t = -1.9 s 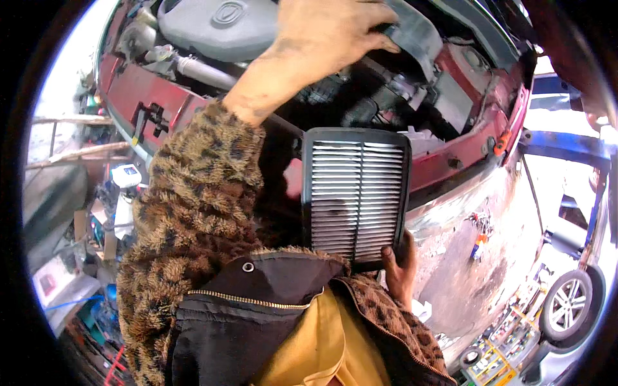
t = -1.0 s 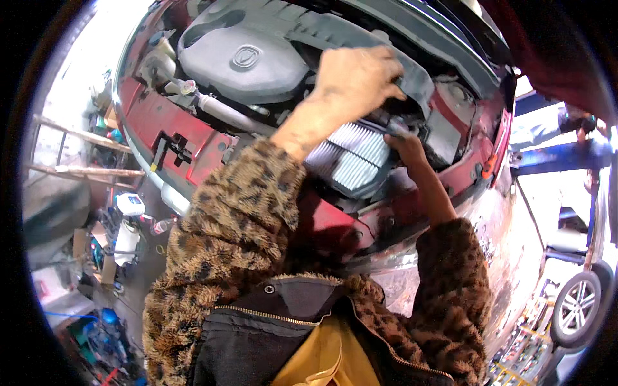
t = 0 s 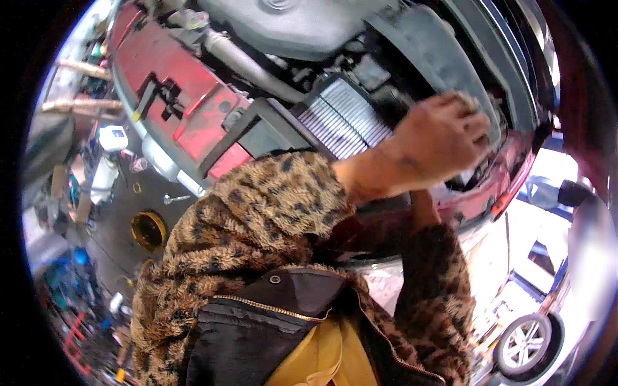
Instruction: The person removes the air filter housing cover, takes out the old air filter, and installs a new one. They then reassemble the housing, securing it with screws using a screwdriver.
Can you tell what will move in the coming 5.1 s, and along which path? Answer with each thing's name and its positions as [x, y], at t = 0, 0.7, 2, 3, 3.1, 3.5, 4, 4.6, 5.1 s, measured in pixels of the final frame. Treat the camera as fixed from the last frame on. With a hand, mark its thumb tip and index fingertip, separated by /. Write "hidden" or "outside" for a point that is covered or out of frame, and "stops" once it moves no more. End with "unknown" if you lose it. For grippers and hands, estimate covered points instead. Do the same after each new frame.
white pleated air filter with black frame: [344, 122] [330, 110] [340, 118] [344, 154] [344, 154] [344, 154] [344, 154] hidden hidden
gray plastic air filter housing cover: [436, 63] [450, 87] [431, 65] [407, 114] [412, 117] [389, 108] [375, 106] [357, 121] [349, 117]
left hand: [470, 146]/[476, 139] [468, 134]/[475, 125] [462, 149]/[469, 135] [396, 184]/[412, 163] [398, 189]/[413, 167] [364, 44]/[361, 58] [348, 49]/[341, 63] [339, 62]/[327, 71] [340, 53]/[320, 61]
right hand: [390, 147]/[403, 146] [370, 128]/[387, 126] [366, 155]/[375, 141] [432, 175]/[415, 165] [433, 173]/[417, 164] [442, 160]/[415, 148] [414, 152]/[387, 142] [389, 145]/[383, 164] [367, 144]/[379, 163]

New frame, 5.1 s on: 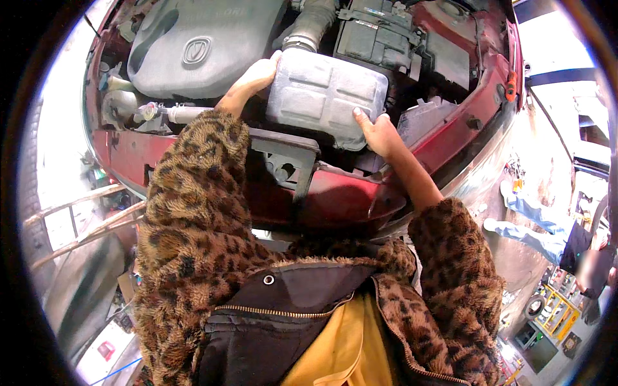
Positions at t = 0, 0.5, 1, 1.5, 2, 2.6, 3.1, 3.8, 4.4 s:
gray plastic air filter housing cover: [327, 96] [328, 95] [325, 98] [327, 100] [329, 98] [329, 98] [304, 93] [281, 98] [298, 91]
left hand: [281, 51]/[275, 67] [287, 46]/[280, 67] [294, 53]/[286, 67] [293, 56]/[288, 71] [294, 56]/[291, 72] [295, 53]/[296, 67] [287, 55]/[280, 72] [222, 33]/[221, 48] [279, 99]/[279, 103]
right hand: [354, 109]/[382, 121] [352, 111]/[378, 120] [347, 110]/[380, 117] [344, 117]/[379, 120] [348, 104]/[381, 119] [353, 108]/[383, 122] [317, 75]/[339, 53] [306, 68]/[322, 54] [305, 67]/[318, 54]

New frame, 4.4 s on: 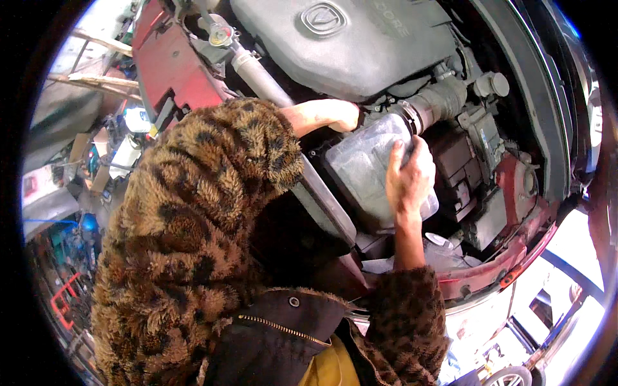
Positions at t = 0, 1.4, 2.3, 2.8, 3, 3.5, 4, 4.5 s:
orange-handled screwdriver: [512, 273] [512, 273] [517, 266] [519, 263] [522, 275] [481, 269] [367, 168] [390, 178]
left hand: [341, 127]/[336, 129] [360, 103]/[347, 108] [323, 123]/[329, 117] [297, 146]/[304, 138] [302, 144]/[303, 137] [305, 147]/[309, 136] [334, 136]/[345, 113] [366, 219]/[376, 162]
right hand: [397, 141]/[415, 136] [439, 177]/[429, 189] [511, 257]/[521, 260] [509, 258]/[516, 257] [514, 272]/[521, 269] [484, 287]/[505, 278] [382, 181]/[396, 151] [407, 197]/[434, 171]

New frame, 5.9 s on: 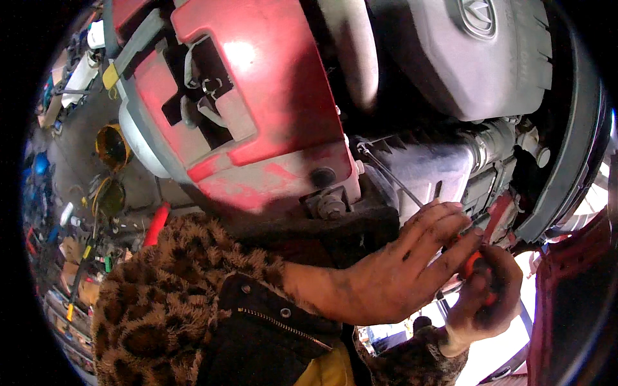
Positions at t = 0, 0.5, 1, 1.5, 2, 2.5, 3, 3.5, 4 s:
orange-handled screwdriver: [473, 264] [458, 272] [464, 279] [463, 275] [465, 266] [468, 266] [465, 261] [462, 277] [451, 294]
left hand: [438, 280]/[474, 230] [435, 277]/[473, 231] [436, 275]/[473, 236] [434, 269]/[468, 238] [433, 258]/[461, 227] [443, 245]/[458, 226] [443, 247]/[461, 221] [438, 254]/[455, 236] [431, 280]/[458, 260]
right hand: [460, 275]/[484, 257] [442, 295]/[482, 264] [459, 306]/[485, 280] [457, 304]/[489, 281] [475, 286]/[487, 269] [471, 298]/[488, 282] [469, 290]/[486, 274] [455, 301]/[477, 285] [425, 318]/[471, 283]

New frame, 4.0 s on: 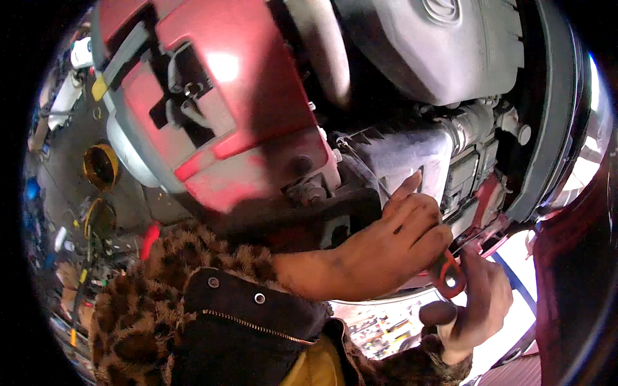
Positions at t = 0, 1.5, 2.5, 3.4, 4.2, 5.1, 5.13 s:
orange-handled screwdriver: [445, 270] [446, 265] [443, 265] [448, 254] stops
left hand: [424, 260]/[447, 236] [428, 250]/[446, 227] [428, 253]/[447, 229] [428, 246]/[451, 220] stops
right hand: [422, 296]/[464, 256] [433, 282]/[462, 258] [427, 280]/[464, 246] [423, 268]/[456, 253] [427, 268]/[465, 241] [430, 264]/[459, 240] [428, 265]/[459, 243]

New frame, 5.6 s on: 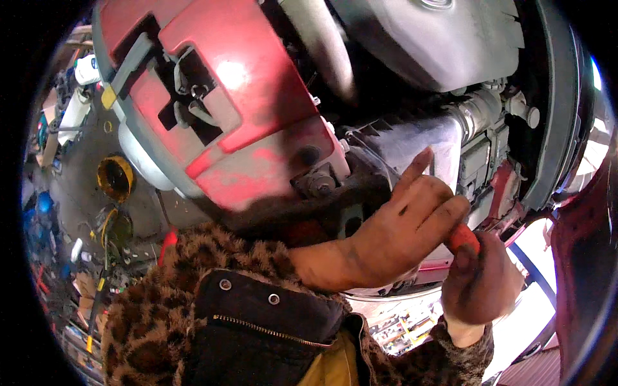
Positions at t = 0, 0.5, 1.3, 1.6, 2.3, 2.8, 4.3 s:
orange-handled screwdriver: [462, 238] [445, 248] hidden hidden hidden hidden hidden
left hand: [439, 233]/[462, 202] [433, 235]/[456, 209] [434, 191]/[445, 162] [438, 176]/[445, 154] [443, 158]/[445, 137] [451, 165]/[453, 138] [440, 167]/[440, 139]
right hand: [447, 252]/[474, 229] [436, 258]/[463, 233] [447, 256]/[464, 241] [435, 225]/[445, 211] [445, 216]/[453, 203] [470, 202]/[479, 184] [459, 207]/[466, 199]

